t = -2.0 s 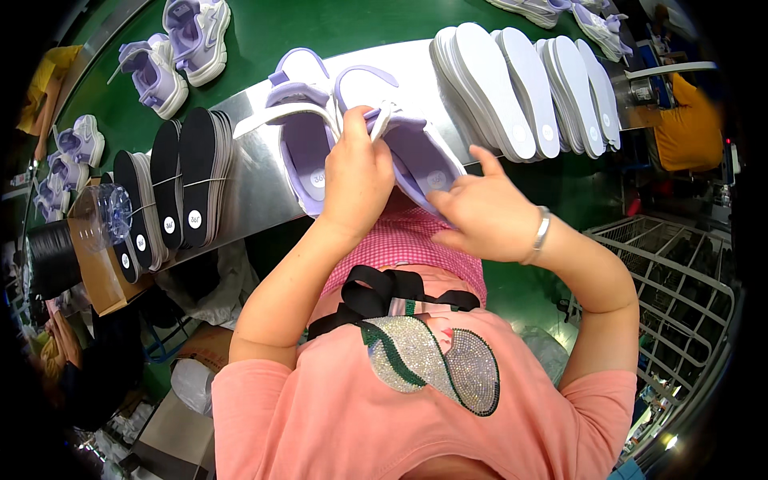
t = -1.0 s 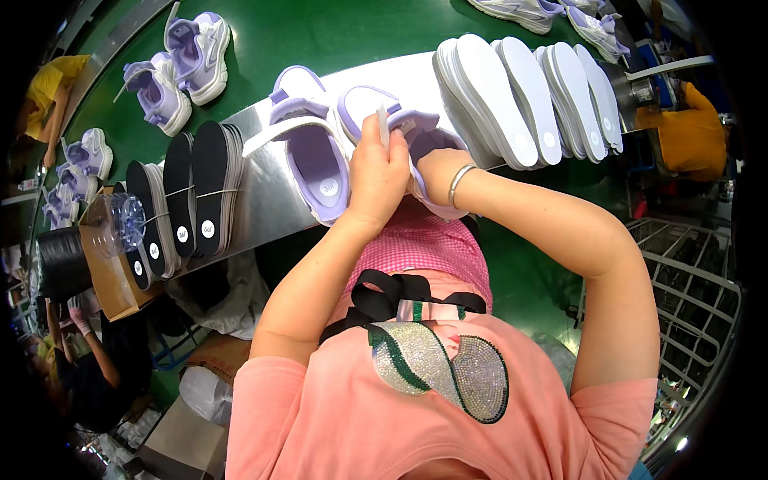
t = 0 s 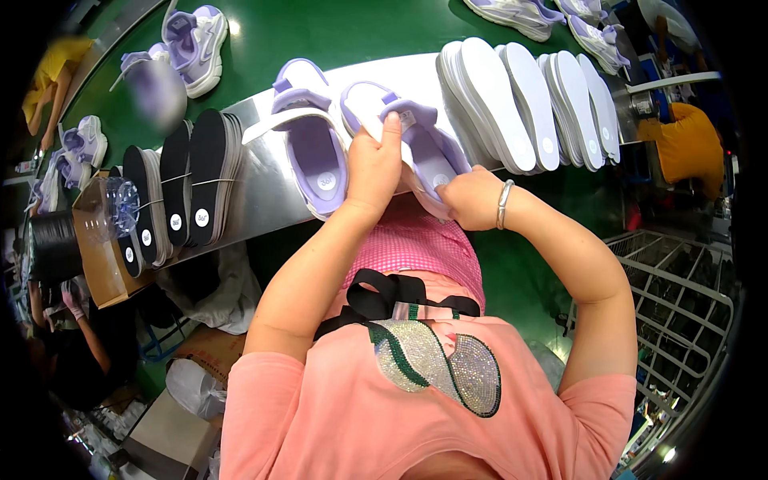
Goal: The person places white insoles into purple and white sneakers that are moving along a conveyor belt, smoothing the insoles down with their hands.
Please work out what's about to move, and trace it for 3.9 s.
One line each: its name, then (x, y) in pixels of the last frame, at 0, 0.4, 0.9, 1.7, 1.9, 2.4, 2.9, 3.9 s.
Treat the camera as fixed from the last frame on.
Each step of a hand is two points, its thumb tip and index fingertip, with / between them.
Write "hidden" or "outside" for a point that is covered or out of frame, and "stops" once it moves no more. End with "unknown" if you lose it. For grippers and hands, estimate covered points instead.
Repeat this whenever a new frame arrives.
purple and white sneaker: (310, 138) (310, 138) (312, 135) (273, 55) (245, 30) stops
purple and white sneaker: (406, 142) (405, 125) (386, 121) (337, 26) outside (302, 14) stops
purple and white sneaker: (516, 16) (516, 16) (516, 16) (516, 16) (516, 16) (516, 16) outside (390, 128)
purple and white sneaker: hidden outside outside outside outside outside outside (442, 72)
left hand: (394, 118)/(401, 133) (367, 171)/(351, 164) (352, 212)/(328, 206) (316, 174)/(298, 150) (308, 177)/(293, 159) (315, 190)/(302, 167) (323, 193)/(311, 169) (392, 116)/(358, 89)
right hand: (460, 216)/(458, 210) (440, 191)/(440, 184) (399, 186)/(406, 177) (317, 52)/(330, 55) outside (547, 9)/outside (520, 9)/(523, 6) (492, 95)/(497, 93)

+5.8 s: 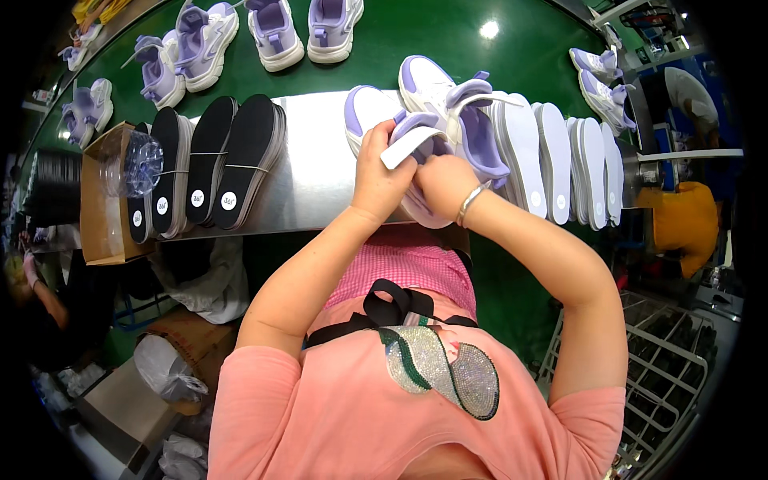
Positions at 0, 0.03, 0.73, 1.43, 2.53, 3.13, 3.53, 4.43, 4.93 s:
purple and white sneaker: (396, 150) (396, 150) (403, 152) (406, 149) (379, 127) stops
purple and white sneaker: (456, 120) (456, 120) (456, 120) (456, 120) (453, 148) (447, 156) stops
white insole: hidden hidden hidden (427, 164) (383, 144) stops
white insole: hidden hidden hidden hidden (555, 153) (487, 212) (484, 181) (474, 177) (469, 176)
left hand: (406, 154)/(395, 122) (405, 155)/(395, 123) (410, 154)/(397, 121) (405, 122)/(400, 126) (448, 122)/(441, 103) (455, 134)/(450, 120) (454, 132)/(449, 122) (454, 138)/(450, 126) (456, 138)/(451, 123)
right hand: (424, 189)/(427, 188) (424, 189)/(425, 187) (435, 199)/(433, 189) (434, 209)/(431, 193) (551, 162)/(569, 162) (480, 188)/(485, 193) (504, 213)/(510, 206) (457, 191)/(461, 191) (486, 217)/(485, 213)

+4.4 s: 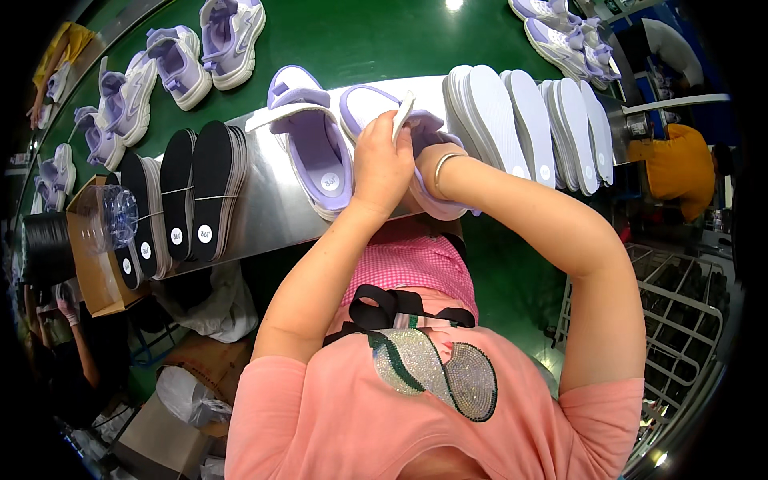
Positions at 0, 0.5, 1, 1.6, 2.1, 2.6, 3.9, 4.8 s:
purple and white sneaker: (311, 142) (311, 142) (311, 142) (311, 142) (308, 142) (277, 65) (265, 32) (265, 32)
purple and white sneaker: (406, 146) (406, 148) (403, 157) (407, 148) (378, 135) (343, 75) (320, 18) (320, 18)
purple and white sneaker: (557, 47) (557, 47) (557, 47) (557, 47) (557, 47) (557, 47) (521, 37) (402, 89)
purple and white sneaker: (540, 11) (540, 11) (540, 11) (540, 11) (540, 11) (540, 11) (524, 6) (441, 52)
white insole: (436, 168) (432, 166) (422, 174) (433, 168) (393, 153) hidden hidden hidden
left hand: (405, 131)/(398, 117) (406, 131)/(399, 115) (386, 158)/(375, 134) (412, 133)/(389, 111) (347, 164)/(318, 156) (311, 65)/(293, 69) (353, 143)/(350, 117) (421, 123)/(362, 83)
right hand: (422, 185)/(429, 183) (457, 210)/(457, 204) (470, 178)/(459, 161) (461, 211)/(458, 206) (397, 209)/(400, 206) (433, 177)/(430, 136) (548, 24)/(545, 18) (419, 90)/(428, 81)

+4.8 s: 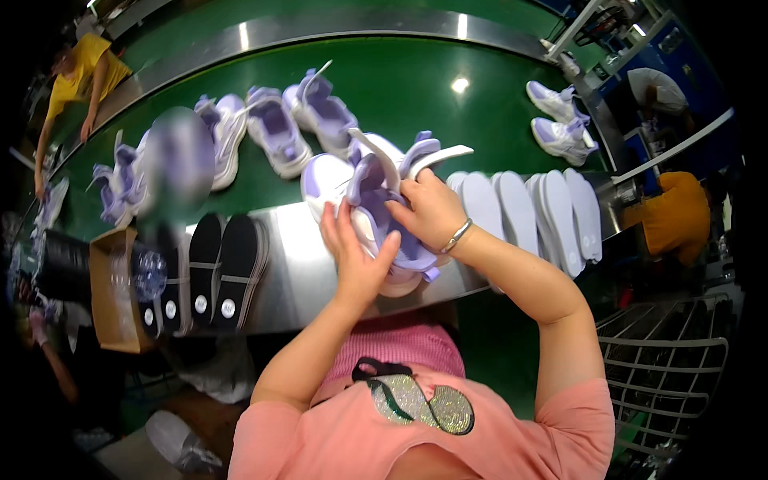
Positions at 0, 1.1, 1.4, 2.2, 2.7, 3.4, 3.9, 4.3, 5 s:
purple and white sneaker: (364, 222) (369, 248) (373, 254) (376, 252) (376, 250) (379, 251) (381, 251) (356, 251) (347, 247)
purple and white sneaker: (402, 180) (426, 236) (426, 236) (426, 236) (426, 236) (426, 236) (426, 236) (426, 236) (422, 243)
white insole: hidden (526, 199) (452, 299) (415, 283) hidden hidden (405, 274) (373, 275) (351, 262)
left hand: (393, 238)/(343, 202) (367, 240)/(370, 218) (378, 250)/(374, 227) (382, 249)/(374, 226) (378, 254)/(370, 228) (380, 254)/(373, 227) (385, 254)/(373, 230) (349, 232)/(347, 213) (417, 221)/(407, 196)
right hand: (392, 208)/(401, 197) (526, 229)/(528, 228) (467, 314)/(471, 311) (435, 302)/(445, 285) (406, 288)/(408, 282) (404, 286)/(397, 265) (432, 307)/(429, 298) (414, 305)/(408, 283) (519, 228)/(534, 219)

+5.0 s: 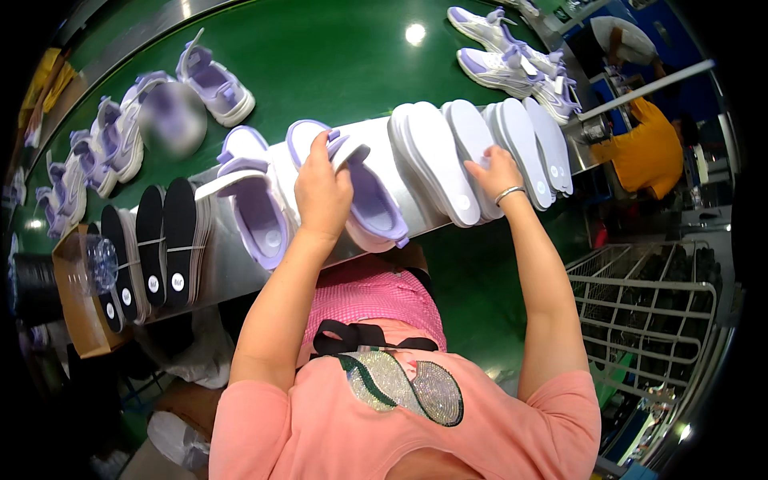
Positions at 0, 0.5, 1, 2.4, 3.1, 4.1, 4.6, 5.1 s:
purple and white sneaker: (254, 198) (254, 198) (254, 198) (254, 198) (254, 198) (263, 185) (240, 116) (238, 80)
purple and white sneaker: (348, 186) (358, 192) (354, 199) (365, 194) (362, 208) (336, 184) (301, 122) (282, 60)
purple and white sneaker: (497, 71) (497, 71) (497, 71) (497, 71) (497, 71) (497, 71) (497, 71) (477, 71)
white insole: (475, 146) (463, 223) (404, 215) hidden (380, 220) (352, 206) hidden hidden
left hand: (341, 163)/(328, 135) (350, 169)/(339, 151) (359, 194)/(341, 169) (361, 184)/(347, 162) (342, 212)/(331, 190) (315, 220)/(281, 211) (271, 115)/(256, 113) (295, 178)/(283, 156)
right hand: (471, 164)/(488, 154) (458, 208)/(460, 226) (430, 240)/(438, 222) (401, 230)/(407, 226) (416, 223)/(406, 206) (355, 247)/(359, 245) (406, 170)/(404, 152) (527, 76)/(528, 67)

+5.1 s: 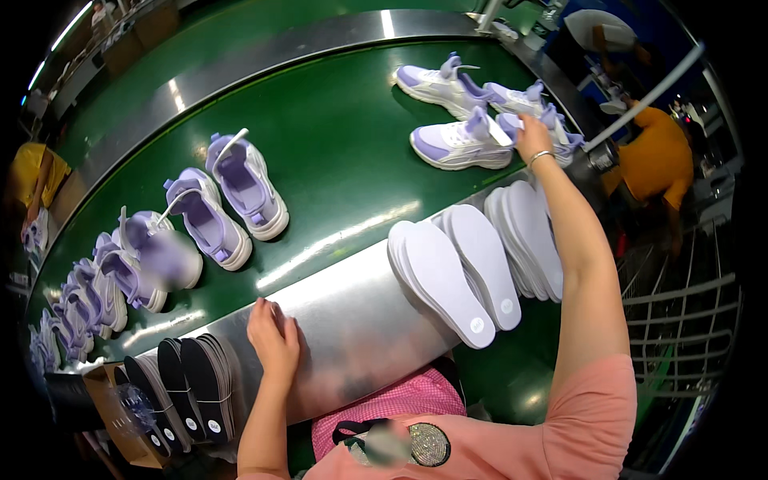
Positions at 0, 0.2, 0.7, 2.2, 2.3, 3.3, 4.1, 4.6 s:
purple and white sneaker: (462, 143) (464, 148) (432, 118) (335, 353) (335, 353) (345, 336) stops
purple and white sneaker: (442, 86) (442, 86) (432, 81) (376, 317) (375, 320) (379, 371) stops
white insole: hidden hidden hidden hidden hidden (431, 326) (379, 367) hidden
left hand: (288, 322)/(271, 302) (296, 328)/(282, 309) (298, 329)/(283, 307) (320, 368)/(321, 363) (329, 368)/(321, 364) (334, 345)/(316, 325) (344, 352)/(321, 334) (346, 356)/(322, 337)
right hand: (520, 130)/(519, 117) (503, 131)/(502, 114) (463, 105)/(466, 97) (374, 356)/(386, 340) (380, 356)/(391, 341) (463, 355)/(467, 346) (405, 389)/(413, 373) (378, 369)/(375, 361)

